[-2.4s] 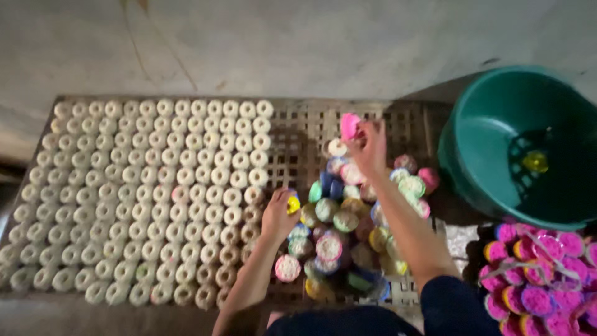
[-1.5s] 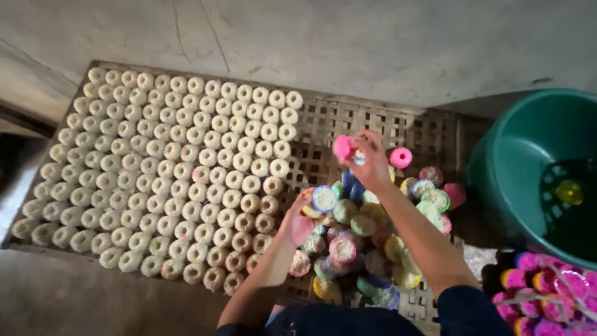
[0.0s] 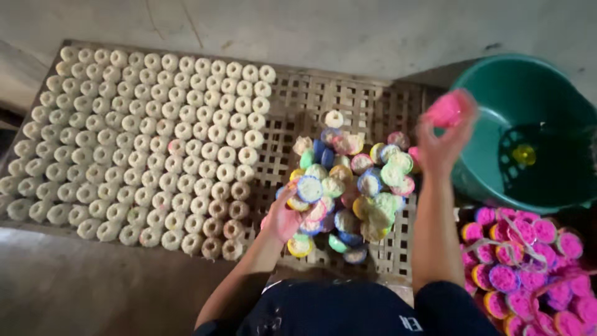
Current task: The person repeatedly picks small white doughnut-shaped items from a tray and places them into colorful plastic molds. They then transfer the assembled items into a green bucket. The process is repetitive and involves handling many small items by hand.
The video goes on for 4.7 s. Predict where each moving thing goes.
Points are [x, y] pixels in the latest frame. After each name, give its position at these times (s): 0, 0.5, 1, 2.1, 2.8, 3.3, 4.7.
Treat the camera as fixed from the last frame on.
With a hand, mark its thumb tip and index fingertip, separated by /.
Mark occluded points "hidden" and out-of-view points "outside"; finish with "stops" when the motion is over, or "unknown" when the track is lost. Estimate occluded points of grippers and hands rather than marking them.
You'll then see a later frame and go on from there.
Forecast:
pink plastic mold: [451, 108] [414, 118] [381, 127] [474, 122] stops
pink plastic mold: [440, 114] [287, 167] [369, 137] [491, 153] stops
yellow plastic mold: [298, 201] [272, 244] [279, 227] [252, 174] [272, 187] [268, 185] [266, 188]
blue plastic mold: [309, 189] [282, 227] [292, 211] [293, 153] [284, 173] [284, 179] [306, 178]
left hand: [291, 191]/[299, 181] [262, 230]/[264, 219] [274, 208]/[284, 198] [263, 175]/[259, 166] [270, 167]/[285, 165] [278, 188]/[284, 174] [270, 166]/[273, 161]
right hand: [425, 120]/[450, 103] [293, 160]/[297, 135] [366, 122]/[387, 102] [290, 167]/[301, 152] [302, 174]/[302, 162] [292, 188]/[297, 177] [293, 180]/[297, 168]

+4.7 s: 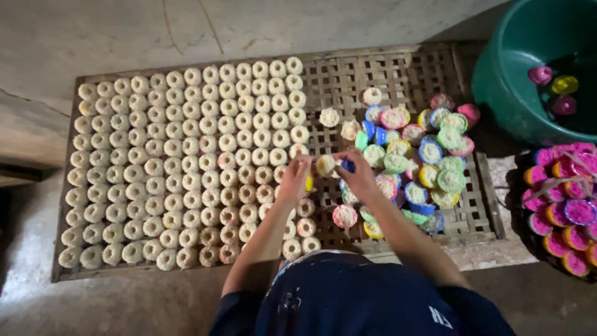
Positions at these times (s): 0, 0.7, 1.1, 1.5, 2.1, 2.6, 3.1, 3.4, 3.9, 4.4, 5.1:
yellow plastic mold: [309, 182] [328, 174] [329, 172] [332, 181] [324, 182] [328, 189] [323, 183] [317, 170] [321, 173] [316, 184] [302, 174]
blue plastic mold: [347, 166] [368, 125] [366, 161] [360, 168] [362, 174] [364, 179] [391, 166] [403, 163] [371, 171] [348, 192] [352, 141]
green plastic mold: [374, 155] [354, 155] [341, 155] [337, 164] [331, 177] [328, 174] [325, 171] [323, 169] hidden hidden [308, 172]
orange plastic mold: hidden hidden hidden hidden hidden hidden [337, 179] [328, 167] [334, 174] [324, 181] [312, 170]
green plastic mold: hidden hidden hidden [374, 145] [369, 152] [344, 175] [373, 156] [388, 153] [349, 168] [329, 180] [317, 169]
left hand: [310, 160]/[311, 154] [326, 157]/[329, 155] [317, 154]/[333, 153] [332, 162]/[340, 158] [339, 192]/[330, 166] [330, 170]/[342, 163] [329, 177]/[343, 166] [340, 175]/[333, 156] [334, 174]/[334, 157] [333, 187]/[331, 173] [322, 180]/[305, 158]
right hand: [334, 170]/[336, 158] [366, 147]/[355, 142] [352, 164]/[352, 152] [347, 180]/[343, 169] [375, 166]/[370, 138] [345, 192]/[345, 159] [368, 175]/[376, 143] [386, 168]/[393, 141] [352, 186]/[354, 149] [335, 196]/[336, 186] [347, 146]/[356, 140]

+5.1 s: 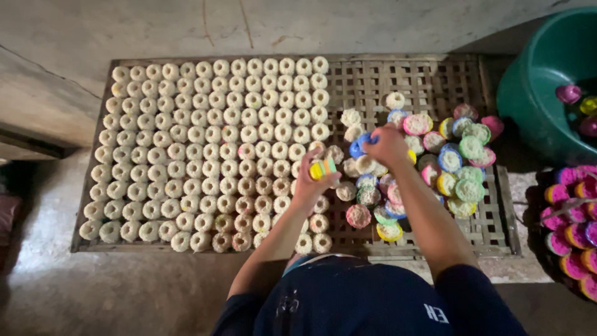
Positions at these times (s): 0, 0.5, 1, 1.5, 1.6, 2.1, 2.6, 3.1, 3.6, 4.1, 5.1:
yellow plastic mold: [316, 171] [318, 168] [320, 168] [318, 169] [318, 170] [316, 171] [325, 177] [340, 172] [328, 156] [322, 143] [582, 103]
blue plastic mold: [368, 141] [377, 150] [388, 159] [380, 177] [380, 175] [379, 166] [379, 159] [392, 176] [395, 162] [384, 159] [558, 132]
green plastic mold: [322, 169] hidden hidden hidden hidden [319, 170] [322, 166] [324, 161] [326, 157] [320, 145] hidden
orange plastic mold: [326, 167] hidden hidden hidden hidden [323, 170] [326, 166] [329, 161] [331, 157] [325, 145] hidden
green plastic mold: [331, 166] [334, 171] [335, 167] [332, 168] [331, 168] [327, 169] [330, 165] [332, 161] [335, 156] [328, 144] hidden
blue plastic mold: hidden hidden [370, 141] [346, 175] [350, 176] [332, 168] [337, 165] [349, 171] [340, 157] [332, 145] hidden
blue plastic mold: [357, 148] [357, 148] [357, 148] [357, 148] [357, 148] [364, 144] [362, 141] [362, 173] [350, 156] [341, 143] hidden
left hand: [336, 178]/[320, 154] [331, 167]/[325, 158] [329, 165]/[329, 155] [336, 167]/[348, 166] [340, 169]/[349, 171] [337, 179]/[315, 156] [325, 162]/[332, 158] [354, 180]/[349, 160] [346, 169]/[327, 146] [340, 157]/[317, 131] [364, 206]/[354, 172]
right hand: [362, 146]/[371, 141] [357, 156]/[373, 145] [386, 143]/[380, 143] [360, 178]/[357, 169] [358, 189]/[353, 181] [366, 145]/[374, 136] [367, 156]/[366, 131] [367, 179]/[370, 165] [370, 161]/[372, 155] [364, 160]/[369, 144] [546, 110]/[573, 106]

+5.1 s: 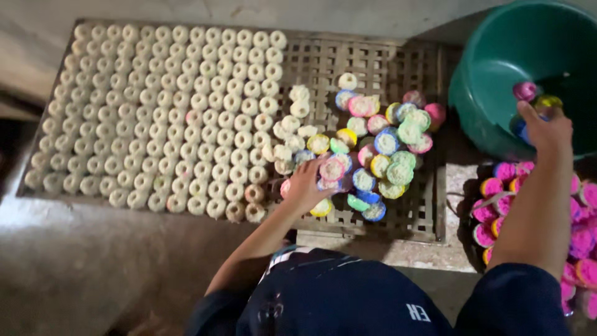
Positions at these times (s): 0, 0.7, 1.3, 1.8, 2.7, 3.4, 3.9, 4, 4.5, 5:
blue plastic mold: [524, 131] [496, 71] stops
pink plastic mold: [332, 169] [322, 174] [321, 151] [329, 177] [333, 136] [324, 160] [296, 146] [298, 148] [303, 150] [307, 152]
blue plastic mold: hidden hidden [350, 173] [340, 165] [338, 135] [316, 141] [301, 145] [304, 147] [308, 152] [313, 157]
yellow plastic mold: [318, 145] [318, 145] hidden hidden hidden [336, 152] [306, 143] [309, 145] [311, 149] [313, 153]
green plastic mold: hidden hidden hidden hidden hidden hidden hidden hidden [335, 172] [369, 151]
left hand: [332, 192]/[325, 158] [327, 187]/[325, 164] [332, 162]/[321, 140] [330, 160]/[346, 155] [335, 144]/[346, 124] [329, 142]/[343, 138] [317, 146]/[310, 140] [317, 151]/[309, 143] [316, 157]/[328, 151] [319, 152]/[322, 142]
right hand: [519, 109]/[546, 107] [330, 184]/[326, 174] [354, 173]/[353, 158] [348, 173]/[348, 154] [335, 167]/[337, 148] [341, 164]/[339, 151] [338, 160]/[339, 143] [327, 172]/[321, 159] [329, 150]/[327, 141] [357, 154]/[356, 139]

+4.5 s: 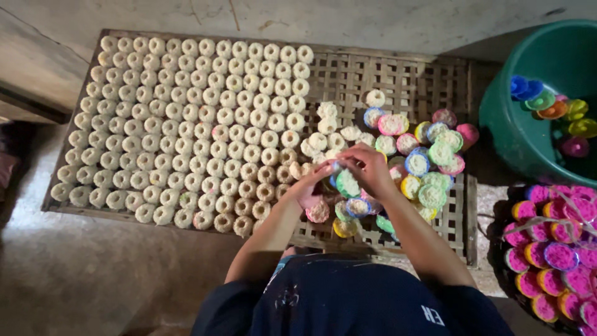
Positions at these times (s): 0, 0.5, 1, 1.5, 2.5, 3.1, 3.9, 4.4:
pink plastic mold: [316, 159] [322, 162] [325, 172] [313, 167] hidden [309, 164] [307, 170] [306, 174]
blue plastic mold: [322, 162] [326, 167] [331, 173] hidden hidden hidden hidden hidden
blue plastic mold: [334, 168] [336, 168] [340, 174] hidden hidden [317, 166] [314, 170] [313, 173]
green plastic mold: [348, 183] [383, 164] [361, 153] [324, 169] hidden [321, 167] [319, 171] [317, 173]
pink plastic mold: [317, 211] [317, 211] [317, 211] [317, 211] [317, 211] [317, 211] [325, 179] [331, 174]
left hand: [330, 168]/[342, 161] [334, 163]/[337, 153] [344, 184]/[344, 162] [324, 167]/[333, 153] [321, 169]/[331, 165] [322, 170]/[320, 156] [313, 178]/[313, 165] [325, 180]/[318, 163]
right hand: [343, 161]/[341, 152] [371, 166]/[371, 151] [352, 162]/[357, 142] [339, 181]/[335, 165] [339, 189]/[335, 171] [358, 166]/[358, 159] [328, 196]/[327, 161] [341, 178]/[344, 171]

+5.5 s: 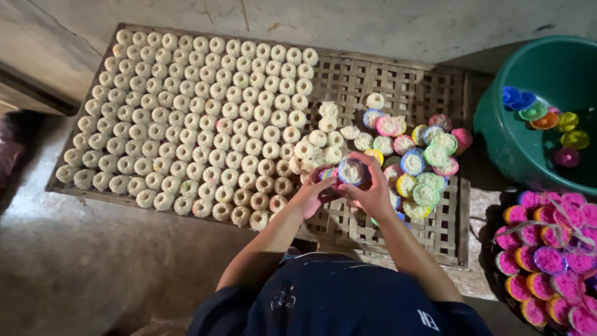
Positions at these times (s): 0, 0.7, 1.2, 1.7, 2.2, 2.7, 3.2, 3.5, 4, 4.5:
pink plastic mold: [323, 175] [322, 172] [316, 166] [305, 160] [309, 161] [311, 168] [299, 164] [312, 165] [319, 173] [310, 167]
blue plastic mold: hidden hidden [320, 166] [319, 167] [317, 168] [316, 169] [303, 164] hidden hidden hidden
yellow plastic mold: hidden hidden [325, 166] [323, 167] [322, 168] [321, 169] [308, 164] hidden hidden hidden
blue plastic mold: hidden hidden [328, 166] hidden hidden hidden [312, 165] hidden hidden hidden
green plastic mold: hidden hidden [332, 167] hidden hidden hidden [315, 165] hidden hidden hidden
pink plastic mold: hidden hidden [336, 167] [322, 161] [327, 163] [330, 170] [317, 165] [330, 165] stops
pink plastic mold: hidden hidden [342, 167] [326, 162] [332, 164] [334, 171] [322, 167] [334, 165] stops
blue plastic mold: [352, 171] [347, 172] [347, 168] [332, 164] [340, 166] [340, 173] [327, 168] [339, 166] stops
green plastic mold: hidden hidden [356, 187] [351, 175] [351, 180] [353, 182] [359, 174] [356, 167] [356, 162] [360, 178]
yellow plastic mold: hidden hidden hidden [353, 194] [353, 194] [353, 194] [348, 188] [350, 185] [343, 175] [344, 168]
left hand: [332, 179]/[333, 168] [336, 177]/[329, 163] [342, 180]/[325, 153] [328, 170]/[313, 149] [333, 173]/[318, 150] [338, 181]/[319, 157] [325, 173]/[297, 147] [338, 177]/[314, 153] [334, 176]/[325, 163] [334, 173]/[318, 157]
right hand: [339, 189]/[353, 157] [337, 188]/[350, 155] [355, 170]/[361, 165] [345, 172]/[349, 158] [347, 170]/[350, 165] [347, 176]/[351, 171] [349, 184]/[361, 155] [350, 183]/[358, 154] [351, 176]/[363, 148] [348, 181]/[353, 168]

